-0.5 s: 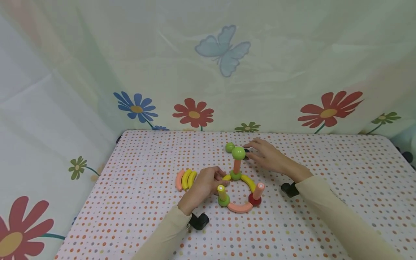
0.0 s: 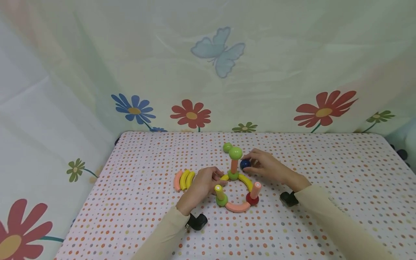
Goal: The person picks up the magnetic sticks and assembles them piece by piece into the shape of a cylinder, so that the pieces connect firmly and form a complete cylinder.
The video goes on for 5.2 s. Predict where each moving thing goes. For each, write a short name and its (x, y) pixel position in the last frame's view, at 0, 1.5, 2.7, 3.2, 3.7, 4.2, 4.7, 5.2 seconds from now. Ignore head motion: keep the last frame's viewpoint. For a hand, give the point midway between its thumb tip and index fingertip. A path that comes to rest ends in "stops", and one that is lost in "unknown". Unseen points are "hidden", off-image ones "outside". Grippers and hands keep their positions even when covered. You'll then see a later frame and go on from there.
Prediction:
blue magnetic ball: (245, 164) (261, 181) stops
green magnetic ball: (228, 147) (228, 147) (228, 147) (228, 147) (228, 147) (225, 155) (208, 165) (215, 183)
left hand: (235, 181) (234, 181) (234, 180) (234, 180) (235, 145) (237, 157) (222, 169) (229, 190)
right hand: (252, 166) (267, 190) (259, 201) (258, 201) stops

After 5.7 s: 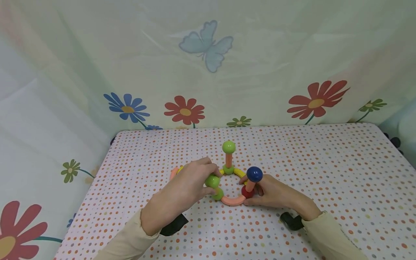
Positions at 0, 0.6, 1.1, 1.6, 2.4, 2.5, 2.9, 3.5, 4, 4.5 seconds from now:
yellow curved magnetic stick: hidden hidden hidden (189, 175) (200, 168) (201, 164) (211, 155) (213, 155) (215, 152) (215, 151)
left hand: (227, 187) (229, 186) (214, 173) (201, 172) (210, 169) (212, 165) (223, 155) (226, 151) stops
right hand: (252, 196) (251, 195) (250, 195) (254, 194) (243, 148) (239, 149) (236, 150) (236, 145) (223, 185) (221, 179)

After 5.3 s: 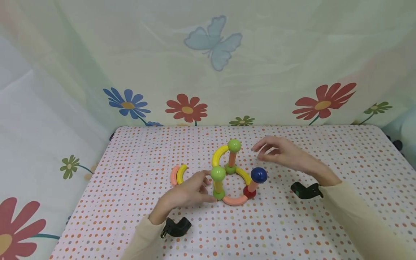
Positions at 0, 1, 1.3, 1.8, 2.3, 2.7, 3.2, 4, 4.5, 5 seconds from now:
green magnetic ball: (234, 145) (261, 160) (260, 176) stops
blue magnetic ball: (259, 175) (240, 191) (217, 181) stops
green magnetic ball: (218, 173) (225, 155) (233, 149) stops
yellow curved magnetic stick: (218, 153) (243, 149) (252, 156) stops
yellow curved magnetic stick: (181, 173) (181, 173) (181, 173) (181, 173) (181, 173) (183, 173) (183, 175) (190, 169) (205, 158) (214, 155)
left hand: (223, 183) (234, 176) (238, 169) (237, 168) (202, 155) (197, 168) (197, 161) (203, 169) (222, 156) (232, 154)
right hand: (264, 155) (254, 179) (257, 193) (269, 152) (243, 151) (243, 152) (241, 153) stops

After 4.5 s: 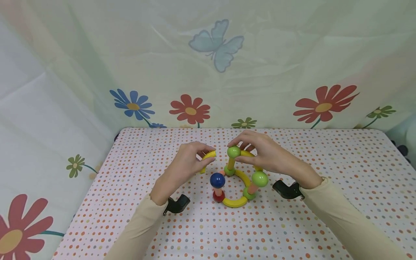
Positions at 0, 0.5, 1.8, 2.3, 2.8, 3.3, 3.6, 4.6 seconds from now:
yellow curved magnetic stick: (207, 158) (216, 155) stops
left hand: (224, 157) (234, 155) (231, 153) (231, 153) (232, 153) (218, 152) (227, 149) (191, 171)
right hand: (242, 155) (241, 154) (226, 187) (224, 185) (266, 157) (272, 166) (271, 173) (266, 153)

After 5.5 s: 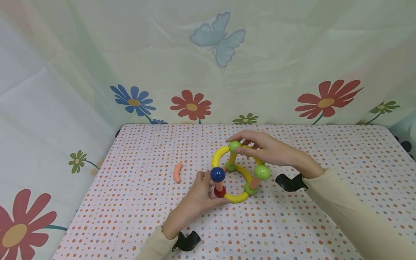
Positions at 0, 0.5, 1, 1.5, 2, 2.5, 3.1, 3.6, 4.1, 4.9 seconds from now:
green magnetic ball: (262, 173) (263, 175) (263, 175) (263, 175) (263, 175) (262, 171) (263, 171) (263, 172) (243, 189) (216, 180)
blue magnetic ball: (218, 174) (217, 173) (217, 174) (217, 174) (217, 173) (218, 171) (219, 171) (219, 171) (222, 152) (232, 147)
green magnetic ball: (235, 147) (236, 146) (237, 148) (237, 148) (237, 147) (236, 145) (238, 144) (238, 145) (259, 158) (254, 176)
yellow curved magnetic stick: (255, 156) (259, 161) (254, 157) (254, 158) (253, 158) (253, 152) (254, 153) (254, 153) (259, 178) (230, 190)
yellow curved magnetic stick: (218, 154) (219, 154) (219, 154) (219, 155) (221, 153) (221, 151) (220, 152) (220, 152) (240, 148) (250, 157)
left hand: (232, 189) (233, 192) (233, 189) (230, 189) (227, 152) (231, 150) (219, 152) (233, 188) (232, 172) (205, 156)
right hand: (241, 148) (243, 146) (248, 164) (251, 154) (263, 153) (261, 152) (266, 147) (239, 167) (255, 175) (259, 148)

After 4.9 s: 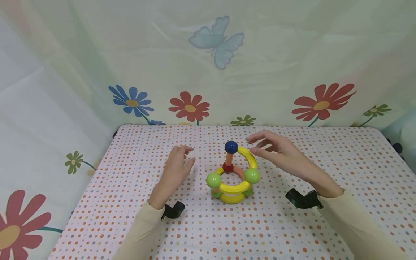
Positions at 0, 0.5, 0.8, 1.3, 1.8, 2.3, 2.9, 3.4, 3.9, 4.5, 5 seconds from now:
green magnetic ball: (214, 181) (214, 181) (214, 181) (214, 181) (214, 181) (213, 180) (214, 172) stops
pink curved magnetic stick: (178, 169) (180, 168) (192, 161) (215, 150) (215, 153) (214, 153) (215, 152) (215, 152) (215, 153) (215, 153) hidden
left hand: (203, 156) (191, 168) (206, 159) (230, 149) (229, 148) (228, 150) (228, 150) (229, 150) (226, 147) (191, 148) unknown
right hand: (257, 148) (238, 149) (238, 148) (239, 149) (238, 147) (220, 183) (220, 176) (221, 178) (245, 155) (309, 140) unknown

